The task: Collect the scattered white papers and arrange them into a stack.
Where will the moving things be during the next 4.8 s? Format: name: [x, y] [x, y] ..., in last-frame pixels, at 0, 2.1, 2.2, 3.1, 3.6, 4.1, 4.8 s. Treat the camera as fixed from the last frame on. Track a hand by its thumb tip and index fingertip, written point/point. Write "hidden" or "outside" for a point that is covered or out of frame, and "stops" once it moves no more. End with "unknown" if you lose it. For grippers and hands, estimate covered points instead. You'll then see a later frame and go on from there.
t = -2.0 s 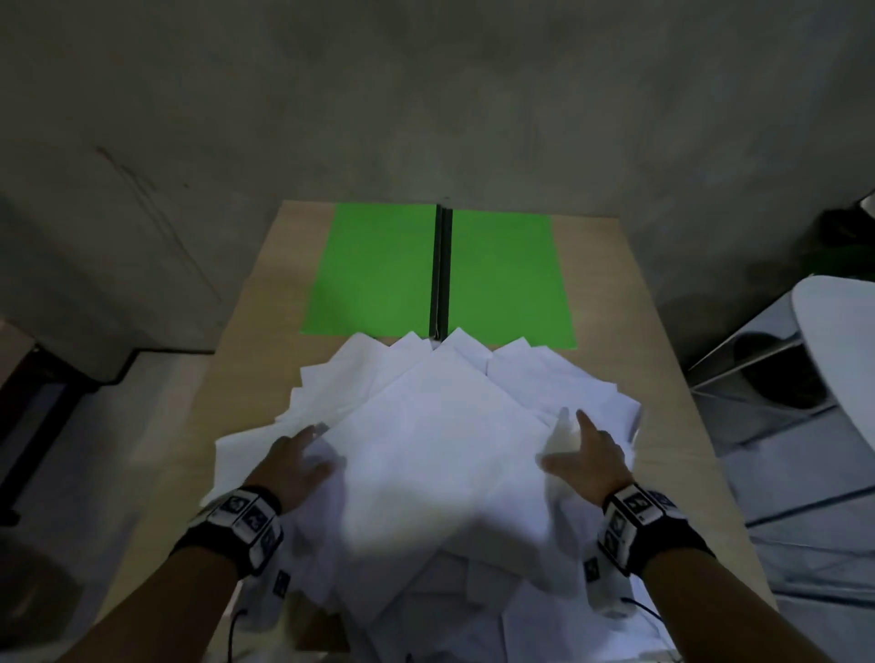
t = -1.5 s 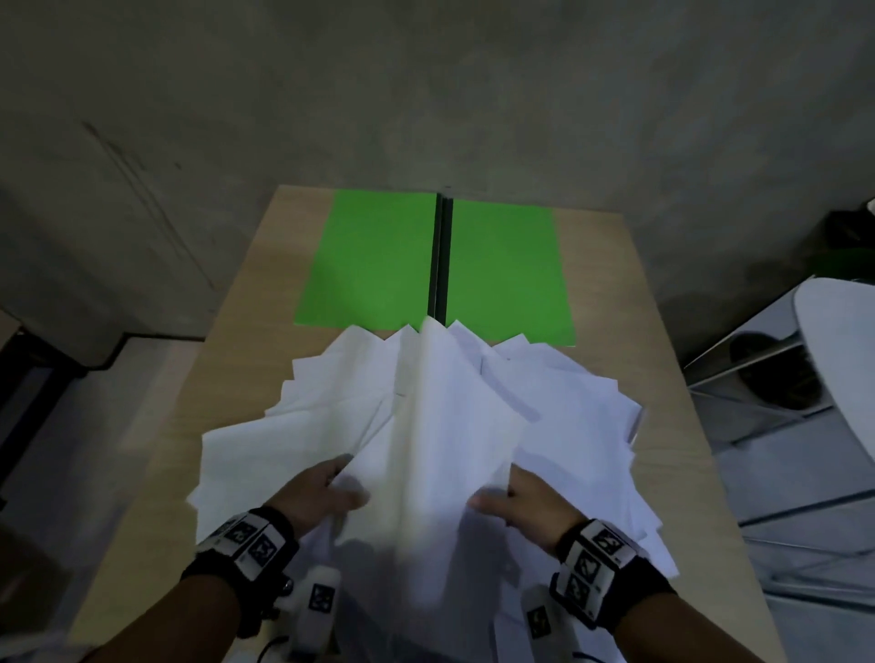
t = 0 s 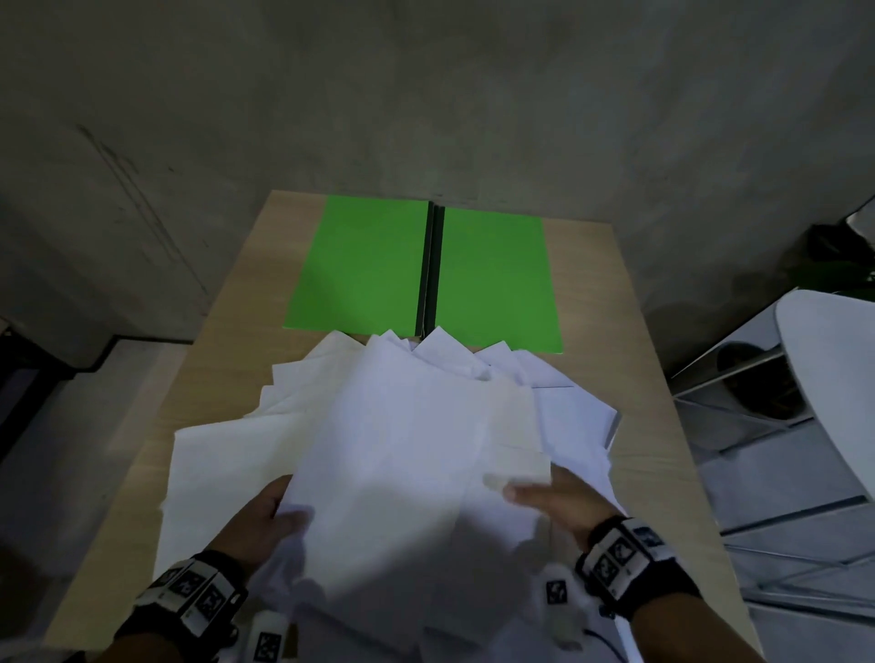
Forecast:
bunch of white paper sheets: [417, 485] [456, 428] [467, 434] [451, 443] [444, 447] [428, 477] [410, 477]
left hand: [319, 511]/[315, 510] [360, 460]/[343, 461] [369, 455]/[350, 465] [353, 523]/[376, 464] [365, 471]/[369, 451] [357, 517]/[376, 480] [335, 489]/[333, 491]

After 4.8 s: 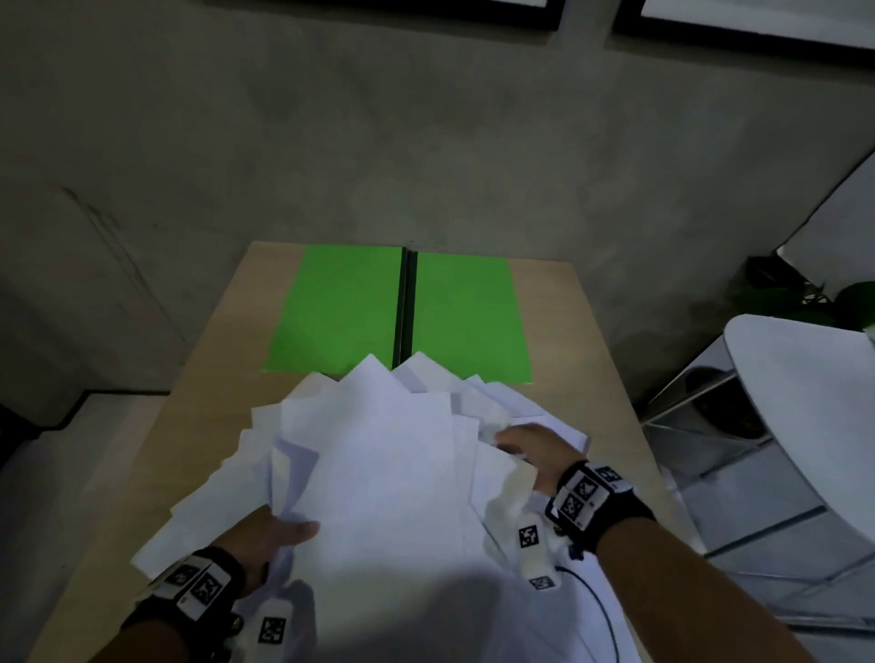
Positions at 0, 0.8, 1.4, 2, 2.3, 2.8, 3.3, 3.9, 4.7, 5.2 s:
bunch of white paper sheets: [390, 513] [389, 518] [401, 508] [399, 505] [407, 486] [403, 487] [414, 487] [394, 477] [386, 503] [421, 471]
left hand: [315, 530]/[313, 532] [325, 529]/[318, 523] [329, 506]/[321, 511] [323, 518]/[303, 543] [320, 518]/[299, 543] [318, 521]/[310, 535] [320, 509]/[322, 504] [348, 528]/[315, 501] [344, 535]/[349, 494] [335, 492]/[343, 438]
right hand: [489, 439]/[492, 449] [622, 348]/[615, 361] [472, 429]/[465, 420] [516, 463]/[517, 414] [518, 433]/[519, 436] [675, 390]/[669, 394] [589, 371]/[588, 399] [458, 436]/[467, 428] [432, 539]/[458, 517] [471, 490]/[473, 450]

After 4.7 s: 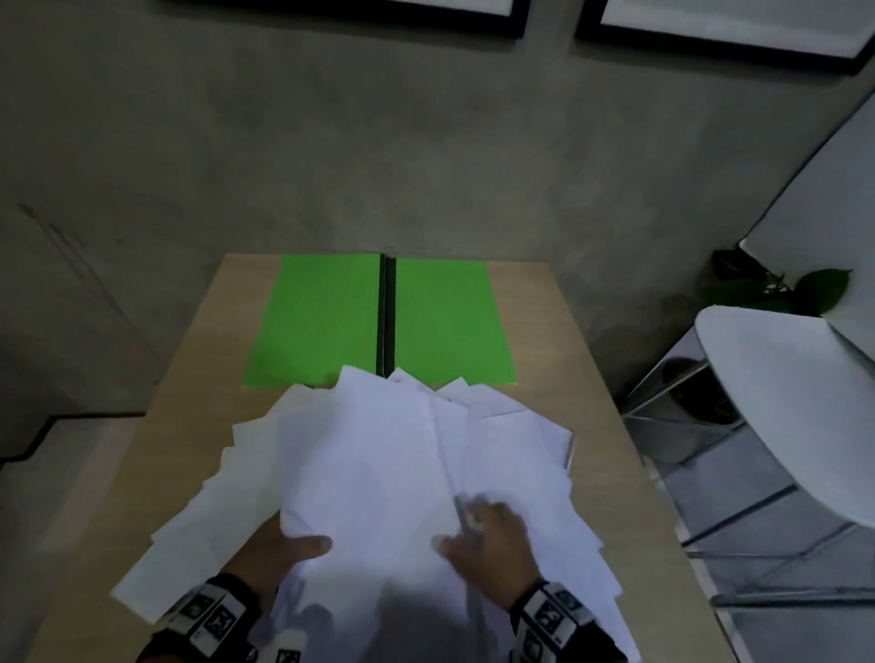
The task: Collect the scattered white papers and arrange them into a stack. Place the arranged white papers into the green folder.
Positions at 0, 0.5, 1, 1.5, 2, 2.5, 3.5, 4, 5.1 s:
bunch of white paper sheets: [376, 513] [409, 478] [426, 475] [420, 488] [419, 419] [404, 433] [386, 425] [370, 431] [211, 540]
left hand: [335, 549]/[338, 506] [324, 506]/[329, 450] [341, 462]/[352, 428] [319, 382]/[357, 400] [352, 415]/[360, 389] [345, 474]/[343, 422] [320, 387]/[293, 342] [319, 474]/[305, 448] [155, 592]/[152, 597]
right hand: [424, 546]/[449, 521] [461, 494]/[461, 454] [489, 482]/[490, 446] [480, 476]/[475, 451] [473, 424]/[477, 382] [481, 449]/[481, 425] [444, 419]/[457, 405] [428, 435]/[427, 418] [527, 525]/[554, 504]

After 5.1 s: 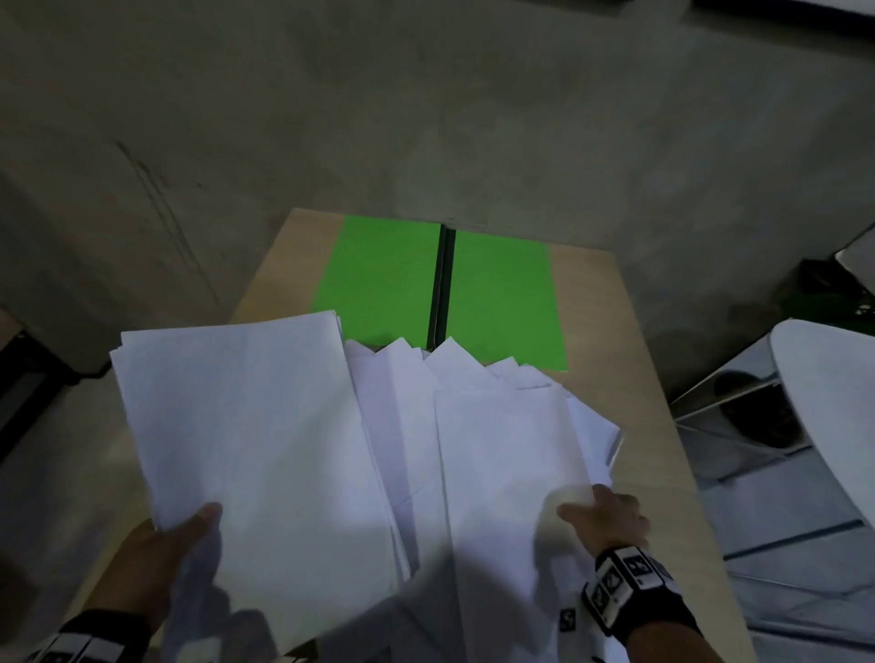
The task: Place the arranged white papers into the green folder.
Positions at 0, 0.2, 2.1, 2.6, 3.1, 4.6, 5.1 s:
bunch of white paper sheets: [267, 472] [281, 479] [208, 475] [433, 477] [442, 474] [470, 431] [410, 395]
left hand: [217, 509]/[213, 513] [230, 513]/[224, 515] [146, 518]/[146, 520] [365, 449]/[373, 449] [382, 478]/[390, 464] [425, 424]/[409, 379] [356, 420]/[355, 429]
right hand: [564, 511]/[593, 496] [557, 507]/[579, 488] [576, 400]/[577, 394] [538, 329]/[543, 340] [528, 343]/[504, 328] [511, 450]/[527, 425] [540, 460]/[527, 426]

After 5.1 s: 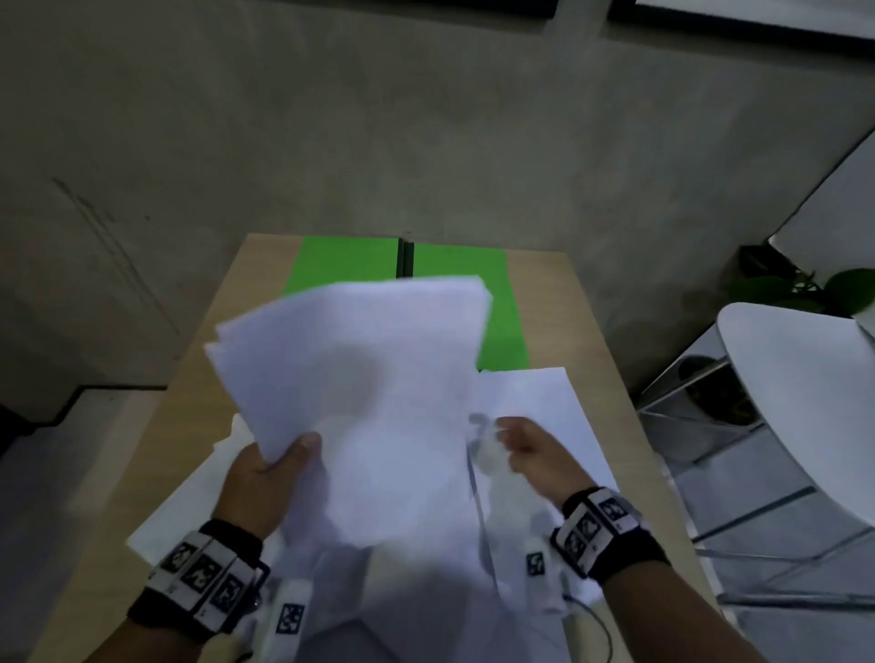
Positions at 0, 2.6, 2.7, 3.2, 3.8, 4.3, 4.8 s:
bunch of white paper sheets: [369, 410] [250, 518] [271, 513] [428, 488] [442, 488] [399, 496] [409, 491]
left hand: [315, 441]/[315, 451] [179, 548]/[174, 547] [212, 533]/[213, 527] [318, 500]/[313, 484] [303, 518]/[307, 500] [309, 477]/[329, 483] [331, 559]/[331, 531]
right hand: [506, 462]/[491, 429] [622, 480]/[613, 478] [619, 473]/[608, 468] [575, 471]/[568, 464] [622, 440]/[617, 429] [471, 398]/[460, 393] [480, 381]/[495, 401]

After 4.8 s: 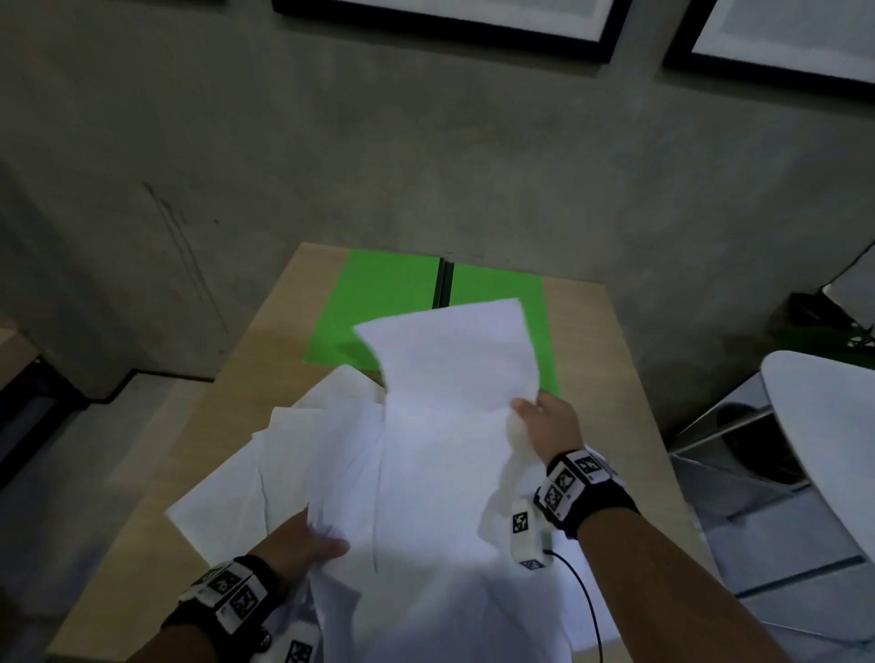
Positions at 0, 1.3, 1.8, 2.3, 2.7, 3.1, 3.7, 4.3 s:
bunch of white paper sheets: [431, 499] [452, 445] [445, 457] [441, 455] [440, 443] [440, 439] [499, 449] [605, 472]
left hand: [350, 555]/[352, 530] [382, 491]/[382, 441] [393, 424]/[367, 351] [353, 351]/[365, 355] [370, 325]/[361, 349] [394, 370]/[365, 333] [402, 477]/[397, 463] [337, 493]/[321, 499]
right hand: [509, 400]/[522, 421] [506, 481]/[508, 440] [514, 458]/[528, 403] [567, 390]/[544, 428] [513, 421]/[512, 416] [492, 456]/[497, 443] [527, 490]/[535, 481] [605, 536]/[617, 546]

